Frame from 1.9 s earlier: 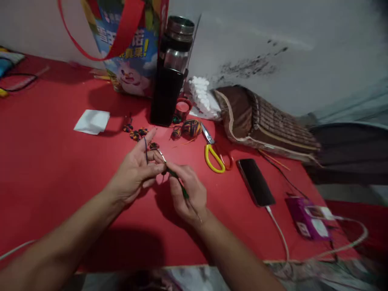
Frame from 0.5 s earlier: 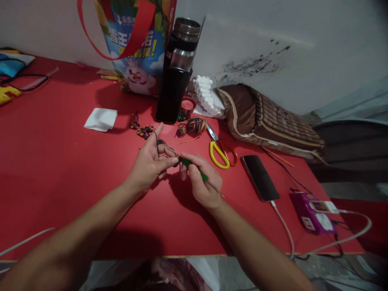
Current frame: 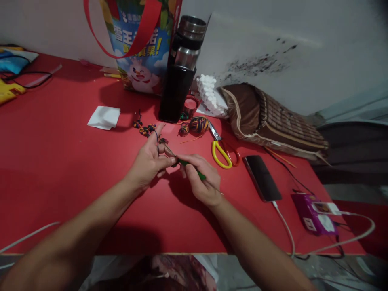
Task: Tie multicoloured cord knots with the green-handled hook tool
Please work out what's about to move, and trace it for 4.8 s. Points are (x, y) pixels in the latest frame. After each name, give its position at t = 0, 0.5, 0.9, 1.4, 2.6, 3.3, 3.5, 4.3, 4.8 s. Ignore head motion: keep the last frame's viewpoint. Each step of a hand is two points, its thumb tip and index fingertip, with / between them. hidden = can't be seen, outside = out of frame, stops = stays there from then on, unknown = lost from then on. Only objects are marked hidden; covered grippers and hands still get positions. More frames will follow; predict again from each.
green-handled crochet hook: (193, 169) (194, 172) (215, 172) (200, 183) (197, 173) (193, 170) (196, 169) (197, 167) (194, 171)
multicoloured knotted cord piece with working strand: (177, 161) (176, 160) (190, 160) (177, 167) (180, 157) (177, 157) (179, 156) stops
left hand: (185, 160)/(162, 124) (181, 160)/(166, 121) (172, 147)/(162, 166) (175, 148)/(174, 143) (183, 157)/(177, 137) (180, 153)/(174, 136) (180, 153)/(174, 136) (182, 155)/(175, 137) (185, 155)/(177, 134)
right hand: (184, 166)/(176, 156) (180, 162)/(171, 154) (199, 161)/(192, 155) (186, 169)/(177, 157) (186, 166)/(177, 161) (182, 168)/(184, 154) (184, 168)/(183, 155) (189, 164)/(184, 153) (185, 169)/(183, 155)

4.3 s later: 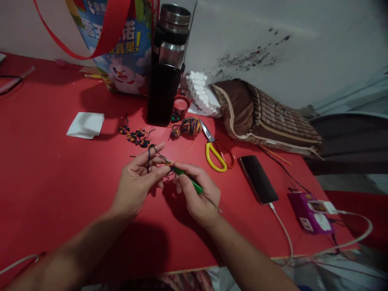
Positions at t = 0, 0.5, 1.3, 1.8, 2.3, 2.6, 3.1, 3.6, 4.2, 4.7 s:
green-handled crochet hook: (188, 179) (185, 185) (187, 186) (189, 187) (191, 188) (191, 190) (190, 193) (189, 197) (188, 198) (186, 197)
multicoloured knotted cord piece with working strand: (171, 167) (170, 170) (167, 172) (165, 171) (164, 168) (163, 167) (160, 166) stops
left hand: (171, 166)/(164, 144) (174, 168)/(165, 142) (171, 169)/(165, 142) (169, 166)/(162, 141) (169, 164)/(161, 137) (168, 163)/(159, 136) (166, 162)/(158, 135) stops
right hand: (180, 175)/(174, 164) (175, 181)/(172, 167) (176, 184)/(171, 170) (178, 185)/(173, 172) (180, 185)/(174, 172) (180, 187)/(173, 174) (178, 186)/(170, 176) (179, 186)/(166, 177) (178, 187)/(166, 179) (176, 187)/(165, 179)

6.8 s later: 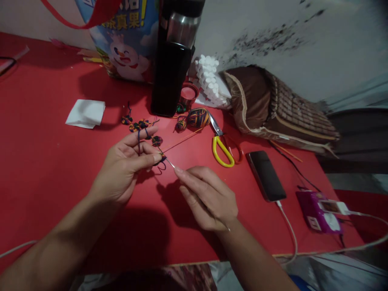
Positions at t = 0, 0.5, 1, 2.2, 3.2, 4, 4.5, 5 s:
green-handled crochet hook: (193, 189) (197, 191) (195, 192) (203, 187) (203, 183) (201, 181) (201, 186) (199, 184)
multicoloured knotted cord piece with working strand: (161, 159) (161, 160) (162, 160) (164, 157) (175, 163) (178, 168) stops
left hand: (167, 154)/(158, 129) (165, 155)/(163, 126) (169, 155)/(161, 129) (167, 156)/(156, 125) (177, 160)/(159, 122) (181, 166)/(164, 120) (184, 167)/(157, 127) (180, 164)/(157, 119)
right hand: (184, 185)/(172, 171) (186, 186)/(173, 172) (185, 186)/(172, 174) (191, 183)/(182, 165) (192, 180)/(186, 163) (192, 172)/(181, 162) (196, 183)/(181, 174) (188, 178)/(189, 163)

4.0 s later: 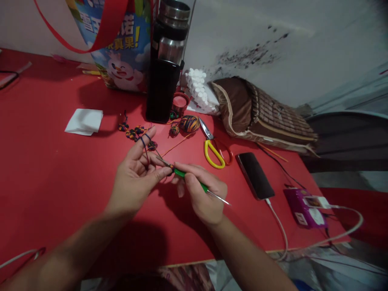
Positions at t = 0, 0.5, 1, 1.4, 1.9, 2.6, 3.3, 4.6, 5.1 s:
green-handled crochet hook: (191, 179) (190, 184) (189, 182) (190, 183) (181, 189) (194, 186) (196, 180) (195, 182) (195, 185)
multicoloured knotted cord piece with working strand: (172, 169) (172, 172) (170, 171) (169, 170) (168, 171) (164, 171) (162, 167) (159, 164) (159, 164)
left hand: (173, 167)/(157, 127) (176, 168)/(152, 133) (173, 165)/(151, 126) (173, 165)/(155, 125) (174, 167)/(160, 131) (167, 168)/(159, 128) (168, 164)/(155, 126) (166, 163)/(155, 126) (165, 162)/(154, 125)
right hand: (183, 173)/(173, 163) (186, 181)/(173, 173) (180, 178)/(180, 163) (177, 179)/(171, 167) (173, 182)/(164, 167) (180, 181)/(172, 173) (184, 179)/(178, 170) (184, 181)/(176, 172) (182, 183)/(174, 174)

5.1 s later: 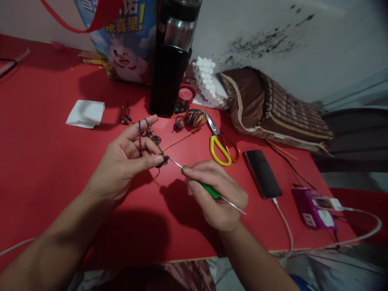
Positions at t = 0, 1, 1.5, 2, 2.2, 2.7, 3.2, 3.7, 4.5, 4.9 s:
green-handled crochet hook: (202, 184) (199, 183) (201, 183) (198, 185) (194, 184) (197, 190) (202, 186) (197, 192) (201, 193) (202, 194)
multicoloured knotted cord piece with working strand: (163, 160) (161, 155) (164, 160) (174, 168) (173, 165) (168, 166) (165, 164) (158, 162) (162, 165) (163, 163)
left hand: (170, 158)/(159, 118) (162, 157)/(159, 116) (172, 157)/(157, 109) (182, 167)/(162, 116) (181, 168)/(159, 114) (173, 164)/(158, 116) (173, 160)/(154, 115) (166, 159)/(157, 117) (171, 162)/(159, 109) (171, 163)/(163, 119)
right hand: (188, 180)/(180, 171) (187, 179)/(176, 171) (189, 181)/(181, 172) (185, 179)/(175, 169) (183, 178)/(173, 163) (184, 184)/(175, 171) (188, 181)/(178, 172) (184, 185)/(175, 176) (188, 186)/(178, 177) (188, 185)/(178, 178)

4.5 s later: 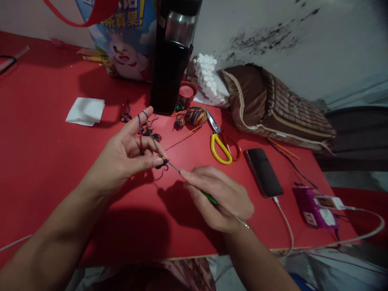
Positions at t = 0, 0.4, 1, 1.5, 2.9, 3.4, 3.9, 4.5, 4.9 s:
green-handled crochet hook: (202, 191) (202, 191) (200, 192) (205, 185) (195, 188) (199, 187) (198, 178) stops
multicoloured knotted cord piece with working strand: (162, 162) (163, 161) (161, 160) (162, 160) (160, 162) (160, 163) (169, 162) (170, 161) (174, 165)
left hand: (172, 160)/(160, 105) (171, 160)/(164, 116) (169, 159)/(157, 107) (169, 157)/(157, 109) (167, 160)/(157, 122) (166, 161)/(157, 115) (176, 161)/(155, 114) (178, 159)/(146, 114) (185, 161)/(149, 112)
right hand: (189, 184)/(178, 174) (188, 183)/(178, 175) (187, 184)/(175, 177) (189, 181)/(180, 169) (188, 184)/(172, 178) (188, 188)/(175, 181) (194, 176)/(185, 160) (188, 173)/(176, 162) (190, 171)/(176, 164)

